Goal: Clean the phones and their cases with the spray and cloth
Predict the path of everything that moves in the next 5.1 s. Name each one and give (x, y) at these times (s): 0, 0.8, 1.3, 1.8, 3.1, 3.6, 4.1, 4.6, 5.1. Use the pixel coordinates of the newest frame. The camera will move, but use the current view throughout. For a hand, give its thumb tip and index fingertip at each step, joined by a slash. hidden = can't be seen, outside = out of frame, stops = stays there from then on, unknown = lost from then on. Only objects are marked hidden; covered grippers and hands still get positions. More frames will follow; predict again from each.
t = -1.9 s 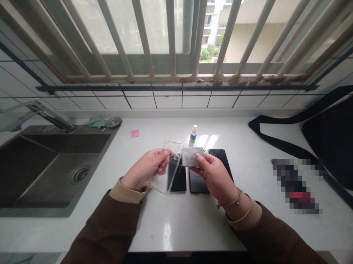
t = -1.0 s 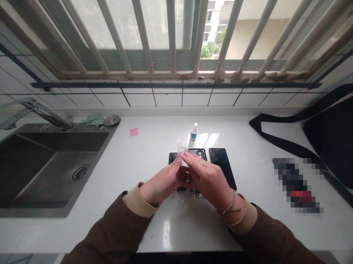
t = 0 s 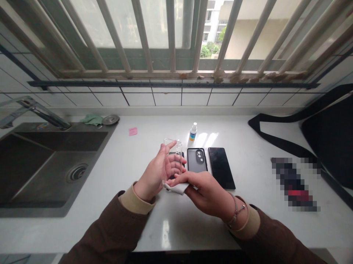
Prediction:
clear phone case: (173, 164) (175, 170) (176, 171) (176, 169) (176, 166) (170, 161) (180, 190) (171, 182) (175, 178)
grey cleaning cloth: (177, 188) (176, 179) (203, 151) (178, 175) (180, 173) (178, 184) (210, 147) (198, 154) (200, 152)
left hand: (164, 143)/(176, 143) (171, 147)/(181, 148) (175, 148)/(186, 149) (171, 147)/(179, 145) (170, 146)/(175, 144) (166, 143)/(168, 140) (183, 156)/(201, 175) (175, 152)/(196, 170) (173, 148)/(193, 160)
right hand: (181, 186)/(171, 186) (185, 180)/(172, 179) (202, 155)/(197, 151) (187, 176)/(176, 176) (188, 176)/(177, 177) (183, 185)/(174, 184) (213, 149)/(206, 146) (204, 157)/(197, 155) (204, 155)/(198, 150)

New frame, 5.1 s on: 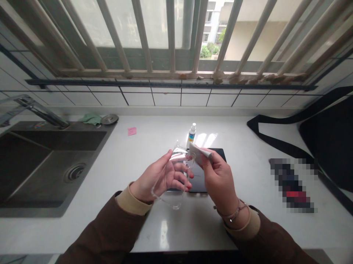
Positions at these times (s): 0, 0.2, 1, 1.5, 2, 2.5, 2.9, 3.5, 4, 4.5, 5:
clear phone case: (174, 178) (176, 177) (165, 158) (155, 157) (145, 154) (175, 181) (173, 188) (173, 187) (174, 174) (158, 157) (146, 166)
grey cleaning cloth: (199, 153) (197, 152) (184, 167) (181, 167) (175, 176) (199, 153) (190, 164) (191, 162) (189, 158) (180, 172) (176, 170)
left hand: (172, 149)/(192, 161) (174, 150)/(191, 158) (154, 143)/(167, 143) (138, 147)/(152, 139) (149, 159)/(136, 138) (176, 155)/(191, 163) (189, 167)/(193, 186) (189, 167)/(189, 186) (182, 155)/(182, 161) (151, 141)/(152, 144) (139, 163)/(137, 138)
right hand: (203, 156)/(196, 150) (201, 159)/(194, 150) (188, 165)/(181, 162) (184, 164)/(179, 162) (180, 174)/(173, 174) (202, 155)/(195, 151) (196, 170)/(186, 156) (197, 166)/(187, 154) (195, 169)/(185, 155) (186, 178)/(175, 166) (181, 169)/(174, 166)

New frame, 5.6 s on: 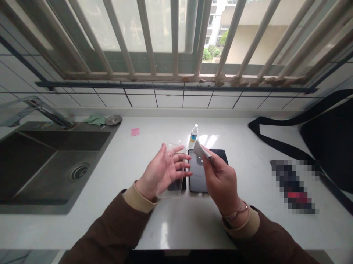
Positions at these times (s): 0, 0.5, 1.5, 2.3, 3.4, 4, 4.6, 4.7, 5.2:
clear phone case: (172, 171) (176, 172) (176, 176) (174, 175) (173, 160) (166, 192) (158, 162) (157, 158) (153, 161)
grey cleaning cloth: (201, 151) (172, 178) (179, 167) (185, 163) (209, 153) (191, 164) (176, 182) (193, 160) (178, 173)
left hand: (165, 144)/(185, 148) (169, 147)/(184, 148) (172, 149)/(186, 152) (171, 147)/(187, 150) (164, 145)/(176, 151) (177, 156)/(181, 168) (148, 143)/(156, 144) (142, 140)/(149, 137) (151, 151)/(143, 141)
right hand: (203, 161)/(198, 149) (183, 184)/(168, 178) (189, 175)/(174, 167) (195, 170)/(184, 156) (214, 158)/(212, 145) (198, 168)/(188, 161) (187, 183)/(175, 177) (196, 161)/(189, 157) (181, 173)/(174, 170)

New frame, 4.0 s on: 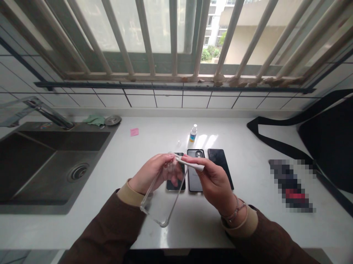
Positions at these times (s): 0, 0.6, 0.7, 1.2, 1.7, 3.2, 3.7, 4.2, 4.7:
clear phone case: (164, 191) (156, 162) (155, 158) (151, 161) (147, 157) (152, 168) stops
grey cleaning cloth: (190, 164) (175, 181) (192, 160) (177, 173) (172, 188) (168, 230) (171, 225) (171, 226) (168, 238)
left hand: (176, 156)/(180, 167) (147, 143)/(155, 143) (140, 140)/(148, 137) (150, 151)/(142, 141) (157, 141)/(144, 136) (170, 154)/(171, 151) (175, 155)/(171, 157) (183, 167)/(175, 163) (175, 153)/(185, 155)
right hand: (196, 168)/(186, 161) (186, 182)/(174, 177) (195, 161)/(188, 157) (179, 172)/(173, 170) (178, 186)/(170, 187) (179, 227)/(162, 234) (178, 222)/(171, 228) (179, 223)/(173, 228) (178, 228)/(169, 231)

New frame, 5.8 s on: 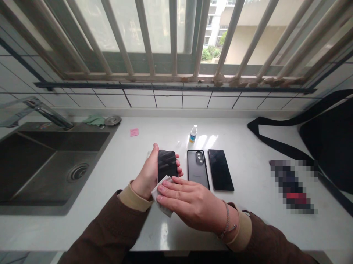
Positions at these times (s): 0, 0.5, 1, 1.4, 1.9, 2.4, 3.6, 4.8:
grey cleaning cloth: (163, 195) (171, 176) (176, 171) (171, 175) (178, 169) (166, 187) (173, 172) (184, 167)
lilac-backed smartphone: (167, 175) (172, 186) (169, 191) (169, 186) (170, 187) (165, 173) (166, 169) (158, 162)
left hand: (157, 145)/(177, 156) (173, 152)/(185, 166) (172, 152)/(191, 169) (171, 151)/(189, 167) (175, 152)/(190, 164) (160, 147)/(176, 155) (151, 144)/(169, 146) (145, 150)/(154, 143)
right hand: (174, 205)/(157, 201) (181, 185)/(166, 177) (184, 181)/(170, 172) (182, 184)/(167, 176) (188, 176)/(173, 167) (176, 195)/(162, 191) (185, 179)/(170, 169) (182, 169)/(175, 164)

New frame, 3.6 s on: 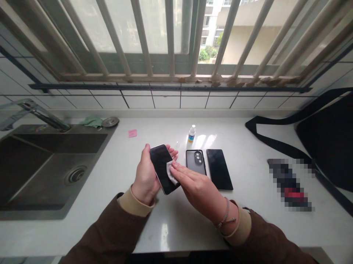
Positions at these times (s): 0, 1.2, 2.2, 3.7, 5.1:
grey cleaning cloth: (172, 172) (183, 168) (185, 166) (198, 160) (183, 161)
lilac-backed smartphone: (165, 169) (157, 163) (157, 159) (177, 177) (182, 177)
left hand: (149, 145)/(168, 147) (143, 151)/(152, 144) (156, 149)/(162, 141) (173, 153)/(191, 168) (179, 155)/(194, 155)
right hand: (184, 180)/(169, 170) (181, 169)/(174, 164) (185, 165)/(180, 162) (196, 156)/(192, 158) (191, 171)/(181, 154)

